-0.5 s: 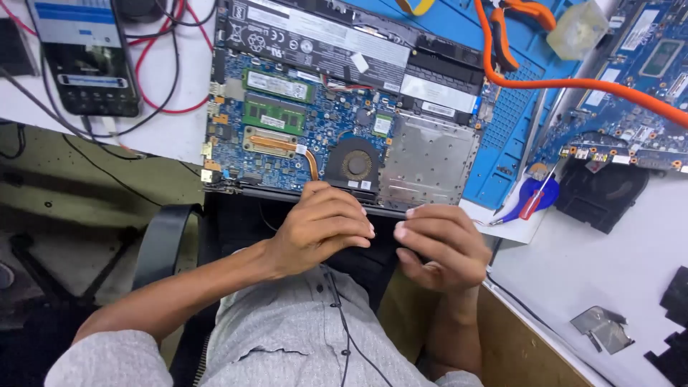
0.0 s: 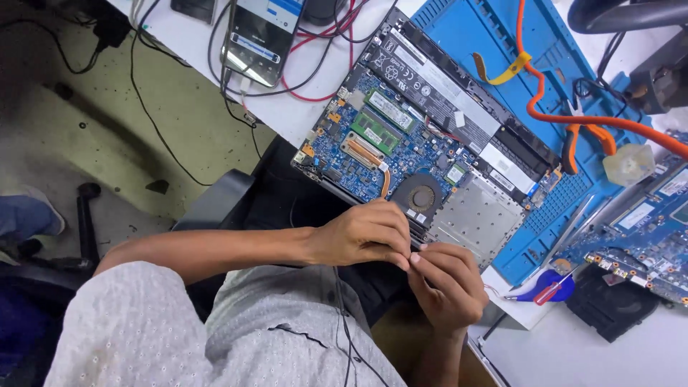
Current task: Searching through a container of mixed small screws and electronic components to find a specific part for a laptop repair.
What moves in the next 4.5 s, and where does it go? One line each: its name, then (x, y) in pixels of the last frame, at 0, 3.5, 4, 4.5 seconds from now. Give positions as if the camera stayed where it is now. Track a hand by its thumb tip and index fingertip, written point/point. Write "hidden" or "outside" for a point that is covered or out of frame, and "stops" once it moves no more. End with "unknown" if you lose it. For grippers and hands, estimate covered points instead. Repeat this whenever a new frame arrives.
right hand: (405, 262)/(414, 257) (547, 215)/(552, 216) (533, 209)/(531, 203) (547, 223)/(550, 223)

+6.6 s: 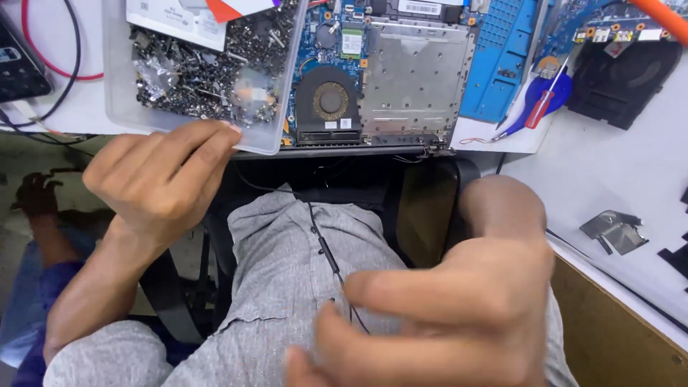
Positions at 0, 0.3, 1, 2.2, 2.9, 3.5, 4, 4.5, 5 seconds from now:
clear plastic container of screws: (202, 59) (214, 39) (249, 16) stops
white HYFIX packet: (239, 6) outside outside stops
left hand: (230, 126)/(229, 134) (222, 114)/(228, 132) (228, 11)/outside outside/(235, 6) outside/(230, 0) outside outside/(254, 18) (252, 13)/(258, 19) (240, 10)/(253, 10)
right hand: (317, 378)/(359, 344) (362, 160)/(369, 135) (269, 169)/(283, 159) (275, 168)/(287, 158) (272, 165)/(290, 156) stops

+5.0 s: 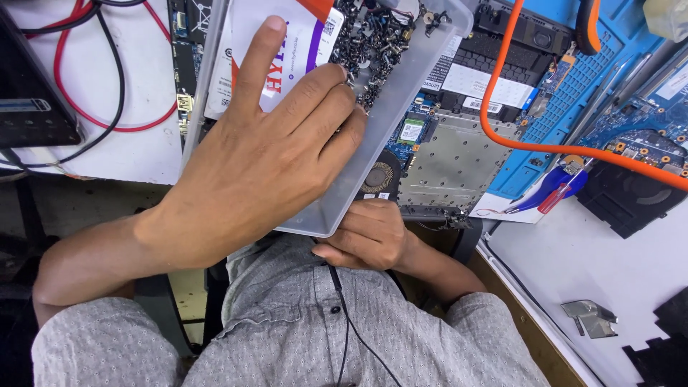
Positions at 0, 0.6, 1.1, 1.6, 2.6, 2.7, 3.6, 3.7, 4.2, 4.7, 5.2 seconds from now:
left hand: (323, 113)/(335, 114) (331, 114)/(330, 124) (330, 112)/(367, 87) (334, 112)/(344, 100) (327, 72)/(380, 47) (326, 84)/(354, 77) (338, 98)/(342, 103) (341, 96)/(349, 90) (295, 190)/(295, 169) (310, 98)/(340, 79) (309, 141)/(324, 133)

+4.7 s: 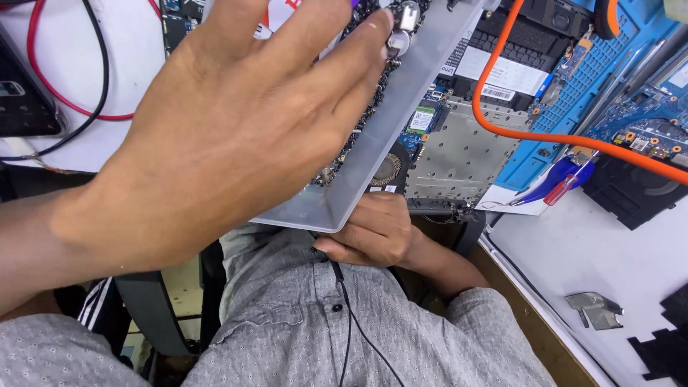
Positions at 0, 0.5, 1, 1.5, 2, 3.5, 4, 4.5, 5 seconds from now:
left hand: (319, 74)/(352, 54) (317, 124)/(332, 116) (316, 129)/(356, 125) (331, 150)/(407, 125) (326, 153)/(409, 124) (162, 106)/(158, 126) (262, 162)/(267, 124) (238, 223)/(261, 140) (272, 187)/(242, 158)
right hand: (320, 243)/(324, 219) (321, 244)/(324, 222) (318, 243)/(323, 221) (317, 237)/(323, 223) (317, 239)/(322, 223) (312, 244)/(317, 219) (312, 248)/(321, 234) (364, 249)/(365, 220) (301, 207)/(304, 163)

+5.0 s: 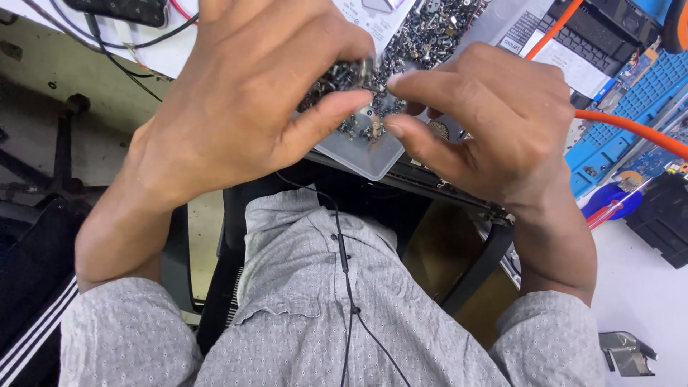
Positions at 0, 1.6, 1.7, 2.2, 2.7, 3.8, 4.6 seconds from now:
small thin metal bracket: (363, 75) (400, 17) (397, 35) (390, 113) (383, 108) hidden hidden
left hand: (373, 89)/(351, 63) (386, 47)/(388, 17) (384, 57)/(387, 29) (372, 114)/(373, 68) (374, 87)/(373, 80) (362, 67)/(351, 113) (389, 91)/(391, 62)
right hand: (390, 117)/(398, 84) (395, 70)/(412, 72) (395, 69)/(413, 71) (414, 69)/(416, 70) (378, 123)/(398, 94) (384, 109)/(391, 80) (403, 83)/(419, 98)

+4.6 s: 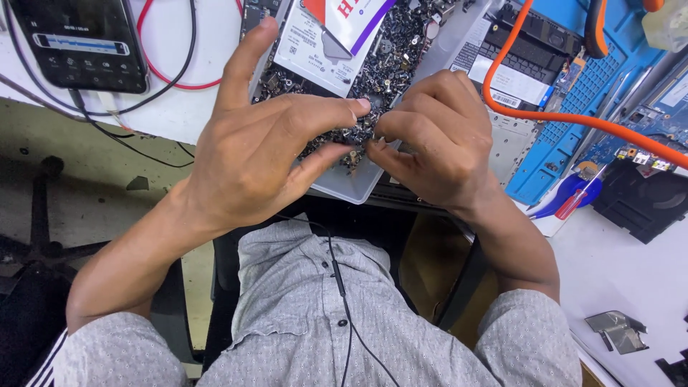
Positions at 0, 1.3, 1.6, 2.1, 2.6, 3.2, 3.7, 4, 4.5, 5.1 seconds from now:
left hand: (358, 125)/(355, 103) (329, 121)/(340, 126) (329, 117)/(349, 119) (347, 131)/(350, 123) (344, 126)/(347, 125) (341, 129)/(342, 129) (345, 134)/(341, 116) (343, 130)/(347, 110) (342, 129)/(349, 104) (315, 140)/(332, 140)
right hand: (369, 117)/(384, 128) (356, 152)/(372, 127) (364, 138)/(378, 128) (370, 132)/(381, 129) (375, 124)/(378, 120) (351, 147)/(366, 120) (362, 141)/(371, 112) (369, 138)/(374, 114) (379, 133)/(378, 107) (358, 151)/(360, 127)

